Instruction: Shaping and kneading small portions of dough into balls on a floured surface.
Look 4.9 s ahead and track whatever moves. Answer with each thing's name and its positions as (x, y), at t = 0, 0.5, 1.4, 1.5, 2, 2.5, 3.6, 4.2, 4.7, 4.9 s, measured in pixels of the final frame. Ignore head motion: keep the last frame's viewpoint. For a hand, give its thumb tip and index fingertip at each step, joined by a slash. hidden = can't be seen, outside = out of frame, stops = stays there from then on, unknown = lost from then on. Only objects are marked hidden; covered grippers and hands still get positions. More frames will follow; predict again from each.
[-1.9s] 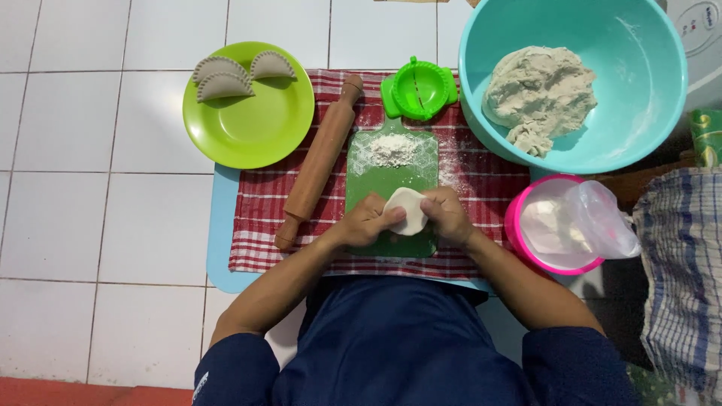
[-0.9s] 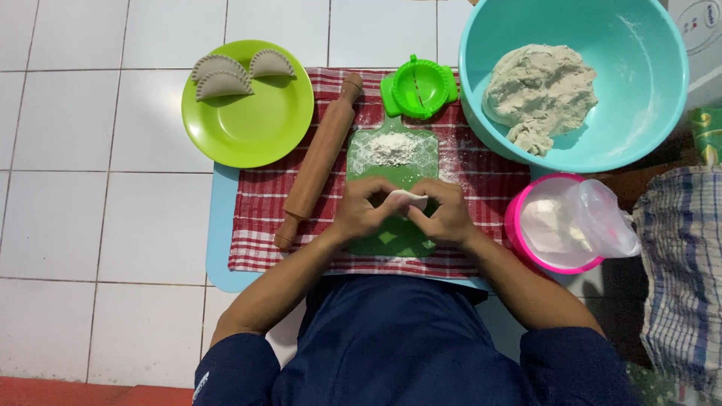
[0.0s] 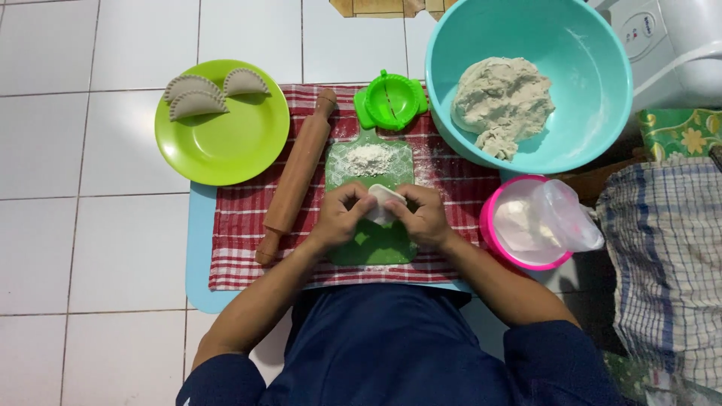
small piece of white dough: (384, 203) (383, 202) (385, 195) (393, 185) (376, 189) (372, 198) (379, 194) (384, 192) (381, 183) (382, 182)
left hand: (374, 195)/(370, 206) (379, 197)/(377, 199) (379, 199)/(371, 190) (376, 196)/(374, 189) (371, 201)/(365, 188) (371, 192)/(373, 186) (374, 198)/(368, 178) (374, 198)/(372, 178) (372, 200)/(370, 176) (380, 211)/(375, 176)
right hand: (385, 200)/(389, 209) (389, 197)/(389, 204) (399, 181)/(398, 180) (409, 176)/(408, 172) (387, 198)/(389, 173) (387, 195)/(385, 181) (385, 191)/(389, 173) (384, 194)/(390, 173) (382, 212)/(388, 174) (384, 214)/(390, 176)

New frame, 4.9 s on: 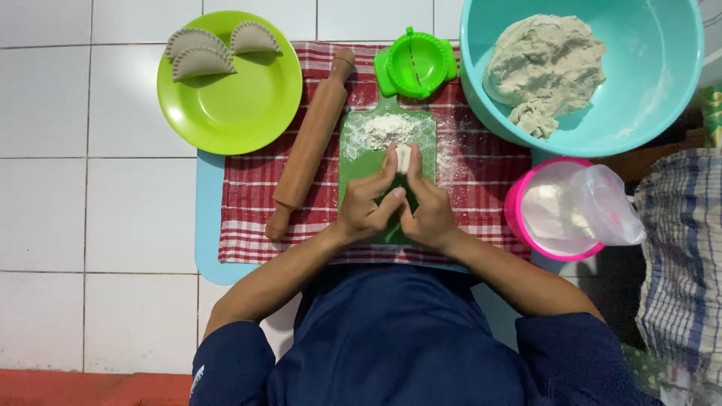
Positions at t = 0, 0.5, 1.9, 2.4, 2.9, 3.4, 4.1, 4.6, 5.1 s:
small piece of white dough: (403, 159) (402, 183) (394, 197) (375, 186) (388, 198) (399, 185) stops
left hand: (398, 190)/(395, 152) (399, 179)/(387, 124) (410, 204)/(410, 162) (396, 184)/(397, 167) (416, 223)/(420, 157) (414, 198)/(418, 163) (412, 197)/(409, 162) (410, 197)/(407, 161) (412, 195)/(411, 156)
right hand: (402, 193)/(412, 152) (395, 185)/(402, 149) (395, 202)/(388, 180) (381, 214)/(392, 166) (388, 214)/(381, 179) (399, 190)/(400, 165) (395, 197)/(390, 178) (396, 193)/(397, 174) (397, 193)/(398, 182)

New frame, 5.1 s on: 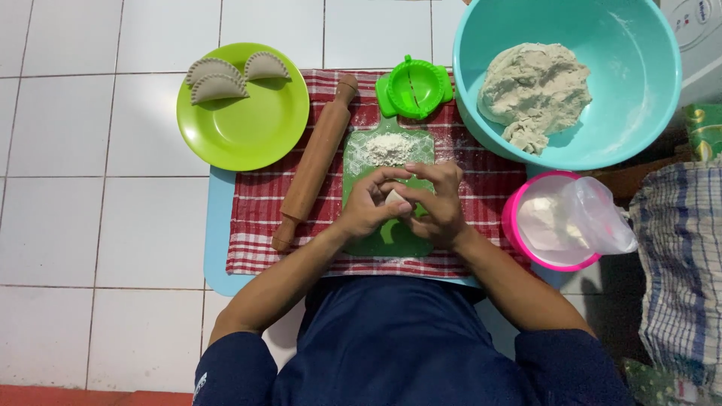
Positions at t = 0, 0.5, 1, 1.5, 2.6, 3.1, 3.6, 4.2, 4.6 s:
left hand: (410, 205)/(409, 170) (411, 219)/(405, 165) (411, 218)/(408, 173) (409, 212)/(401, 167) (412, 223)/(407, 166) (407, 211)/(402, 168) stops
right hand: (395, 203)/(397, 192) (395, 213)/(392, 192) (397, 213)/(390, 190) (392, 217)/(396, 179) (394, 208)/(391, 193) (390, 206)/(393, 182) (393, 206)/(393, 183) (391, 213)/(394, 193) (388, 214)/(396, 191)

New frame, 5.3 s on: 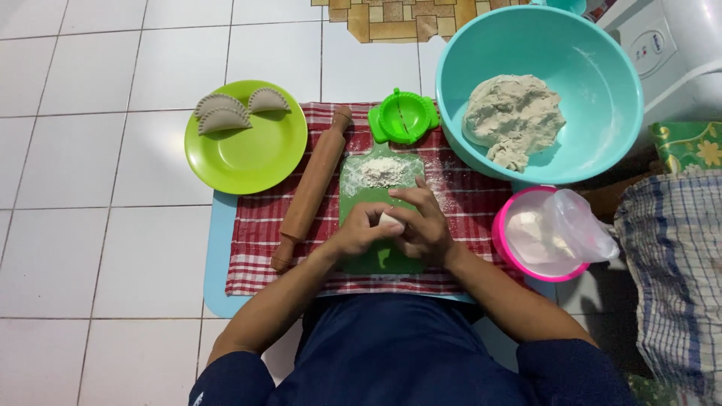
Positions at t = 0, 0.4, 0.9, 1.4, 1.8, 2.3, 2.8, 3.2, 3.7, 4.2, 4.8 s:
left hand: (405, 227)/(404, 224) (402, 231)/(409, 223) (402, 228)/(406, 192) (402, 213)/(404, 206) (395, 223)/(399, 202) (406, 246)/(407, 232) (404, 238)/(403, 233) (400, 243)/(406, 222) (405, 249)/(406, 199) (400, 241)/(402, 198) (400, 236)/(395, 204)
right hand: (382, 226)/(385, 210) (384, 226)/(380, 209) (386, 221)/(386, 205) (389, 217)/(389, 202) (388, 230)/(394, 206) (388, 241)/(384, 217) (387, 241)/(384, 220) (387, 231)/(381, 219) (390, 239)/(387, 219) (385, 232)/(386, 223) (386, 234)/(390, 212)

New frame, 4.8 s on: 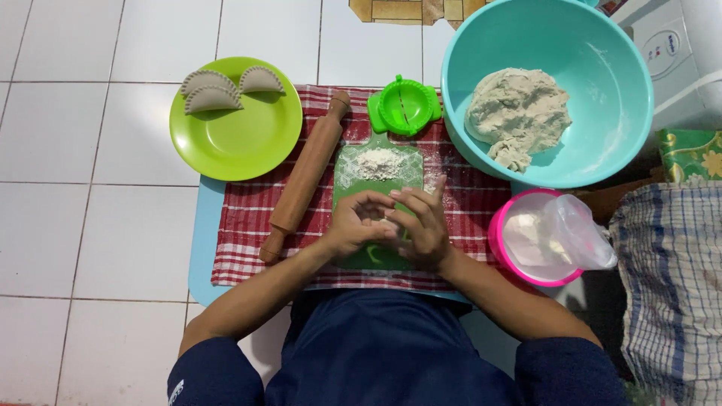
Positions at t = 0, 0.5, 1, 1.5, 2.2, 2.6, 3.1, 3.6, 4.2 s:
left hand: (395, 234)/(392, 200) (394, 223)/(395, 216) (386, 212)/(391, 208) (386, 210)/(384, 208) (395, 243)/(393, 204) (392, 231)/(397, 206) (393, 228)/(399, 207) (395, 256)/(396, 206) (397, 243)/(400, 216)

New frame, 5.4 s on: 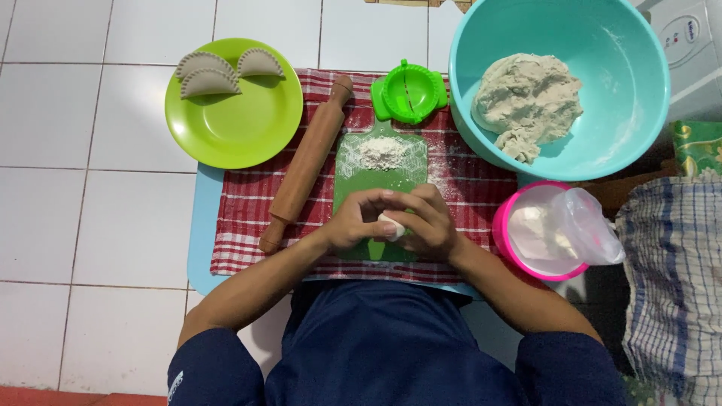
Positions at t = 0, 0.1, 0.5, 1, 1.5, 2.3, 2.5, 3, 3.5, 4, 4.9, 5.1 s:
small piece of white dough: (390, 227) (392, 221) (396, 225) (397, 225) (386, 217) (383, 217) (383, 218) (394, 221) (394, 219) (395, 220) (385, 207) (386, 205)
left hand: (398, 229)/(406, 203) (396, 226)/(400, 200) (401, 225)/(406, 211) (401, 215)/(407, 210) (399, 227)/(403, 210) (401, 236)/(404, 197) (401, 234)/(402, 193) (397, 227)/(401, 183) (399, 228)/(403, 182) (393, 215)/(397, 176) (395, 214)/(397, 192) (398, 222)/(396, 190)
right hand: (386, 231)/(385, 213) (386, 236)/(390, 200) (389, 223)/(384, 204) (375, 219)/(382, 202) (380, 221)/(379, 205) (385, 225)/(382, 204) (385, 227)/(378, 204) (385, 221)/(387, 206) (387, 220)/(389, 200) (376, 224)/(381, 198) (382, 211)/(388, 196) (385, 214)/(390, 195)

